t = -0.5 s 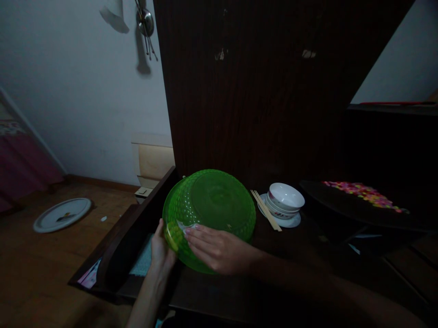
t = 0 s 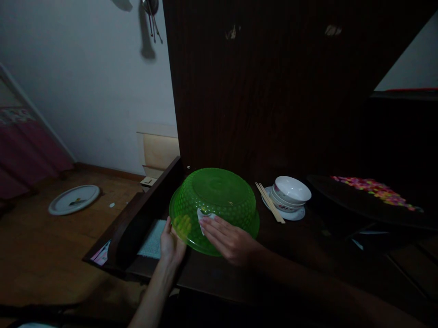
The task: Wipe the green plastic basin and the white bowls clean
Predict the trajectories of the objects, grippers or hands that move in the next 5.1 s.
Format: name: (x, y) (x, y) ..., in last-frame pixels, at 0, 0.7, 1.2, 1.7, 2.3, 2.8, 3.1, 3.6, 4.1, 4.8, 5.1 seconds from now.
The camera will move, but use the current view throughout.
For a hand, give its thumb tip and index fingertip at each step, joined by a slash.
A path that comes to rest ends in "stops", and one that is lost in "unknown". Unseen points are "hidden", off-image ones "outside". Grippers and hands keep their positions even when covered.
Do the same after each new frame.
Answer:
white tissue: (203, 219) (176, 217) (185, 235) (213, 250) (192, 236) (188, 232) (186, 228) (192, 233) (203, 241) (192, 222) (229, 219)
left hand: (175, 219)/(182, 209) (167, 229)/(171, 216) (167, 228)/(183, 223) (167, 225)/(185, 215) (190, 245)/(188, 223) (203, 255)/(199, 234) (208, 249)/(209, 249) (200, 264)/(204, 258) (203, 262)/(205, 260) stops
right hand: (214, 245)/(201, 232) (169, 238)/(167, 224) (190, 262)/(180, 244) (228, 271)/(214, 265) (206, 254)/(192, 251) (198, 243)/(190, 238) (192, 239)/(187, 235) (198, 254)/(192, 249) (217, 259)/(206, 251) (200, 237)/(194, 231) (242, 235)/(231, 226)

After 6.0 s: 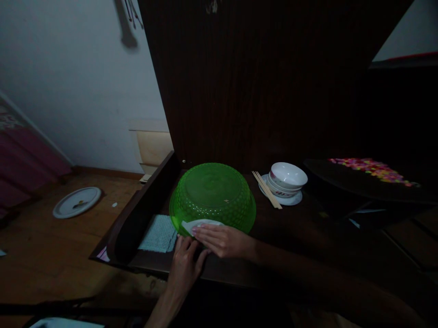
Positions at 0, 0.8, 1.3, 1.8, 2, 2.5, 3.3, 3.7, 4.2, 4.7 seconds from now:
white tissue: (198, 226) (209, 225) (199, 214) (237, 209) (239, 208) (225, 210) (184, 220) (190, 231) (194, 236) (170, 211)
light blue cloth: (159, 234) (158, 223) (161, 216) (161, 216) (161, 216) (161, 210) stops
left hand: (204, 248)/(203, 246) (201, 250)/(190, 250) (196, 233)/(187, 230) (193, 234)/(182, 218) (189, 232)/(181, 217) (175, 220)/(172, 208) (164, 216)/(173, 211) (164, 216)/(173, 210) (172, 221)/(169, 205) (166, 222)/(167, 206)
right hand: (205, 245)/(195, 239) (222, 246)/(208, 240) (206, 233)/(195, 224) (254, 226)/(239, 217) (257, 224)/(243, 214) (242, 226)/(226, 217) (167, 267)/(175, 227) (163, 270)/(168, 233) (201, 253)/(195, 247) (170, 230)/(173, 229)

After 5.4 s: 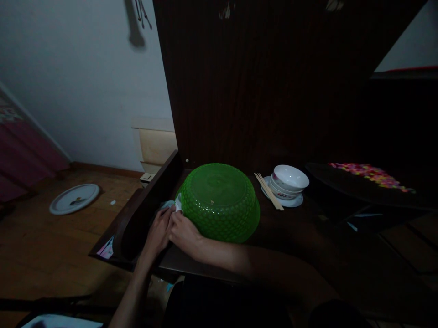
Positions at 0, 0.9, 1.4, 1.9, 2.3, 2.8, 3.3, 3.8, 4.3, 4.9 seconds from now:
white tissue: (178, 205) (206, 231) (192, 222) (192, 206) (214, 221) (242, 214) (207, 222) (195, 221) (240, 215) (235, 214)
left hand: (173, 218)/(177, 208) (178, 218)/(177, 208) (176, 218)/(177, 207) (177, 219)/(177, 207) (177, 219)/(177, 207) (178, 219)/(178, 207) (177, 220)/(174, 207) (175, 213)/(176, 197) (176, 212)/(176, 204) (207, 230)/(181, 195)
right hand: (171, 232)/(173, 227) (208, 247)/(210, 249) (196, 232)/(194, 229) (188, 220)/(182, 205) (223, 228)/(212, 216) (251, 221)/(238, 211) (214, 236)/(204, 227) (201, 230)/(191, 219) (249, 219)/(238, 211) (240, 224)/(231, 218)

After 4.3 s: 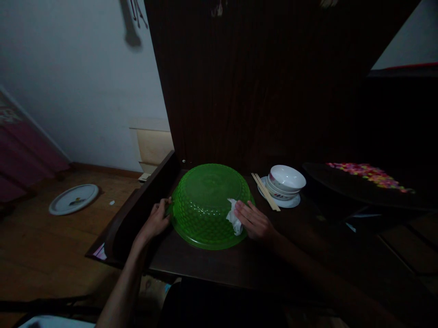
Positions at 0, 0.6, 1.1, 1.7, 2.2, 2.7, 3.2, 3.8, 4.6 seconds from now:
white tissue: (235, 216) (229, 216) (228, 220) (262, 206) (245, 205) (231, 205) (257, 195) (237, 213) (244, 197)
left hand: (171, 213)/(172, 205) (201, 231)/(175, 196) (206, 233)/(174, 196) stops
right hand: (244, 221)/(232, 212) (235, 226)/(225, 220) (233, 226)/(224, 226) (262, 205)/(262, 197) (250, 203)/(249, 200) (234, 206)/(229, 208) (258, 191)/(258, 195) (236, 220)/(229, 211) (245, 196)/(243, 200)

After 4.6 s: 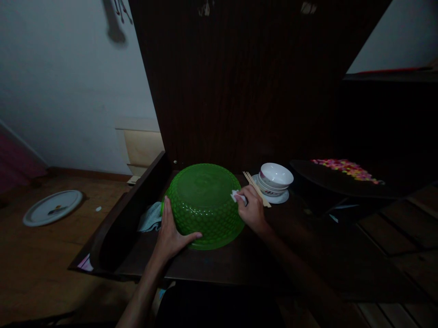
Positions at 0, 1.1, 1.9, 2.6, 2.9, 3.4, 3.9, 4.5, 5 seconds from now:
white tissue: (237, 196) (246, 193) (260, 205) (263, 203) (264, 204) (264, 202) (267, 214) (266, 211) (267, 217)
right hand: (237, 195)/(235, 199) (249, 194)/(250, 184) (268, 199)/(260, 190) (267, 195)/(261, 197) (264, 197)/(263, 201) (265, 201)/(264, 203) (267, 205)/(262, 206) (268, 215)/(259, 208) (265, 211)/(261, 212)

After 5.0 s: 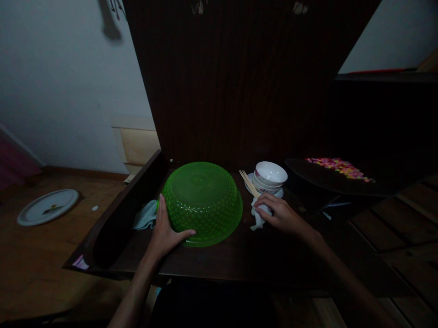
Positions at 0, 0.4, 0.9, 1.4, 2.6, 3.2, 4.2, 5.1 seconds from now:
white tissue: (260, 214) (254, 208) (229, 217) (225, 233) (224, 217) (233, 188) (230, 194) (217, 170)
right hand: (258, 209)/(254, 209) (255, 212)/(250, 198) (235, 219)/(231, 220) (227, 234)/(227, 238) (222, 221)/(222, 226) (232, 183)/(227, 183) (235, 191)/(228, 185) (222, 174)/(214, 176)

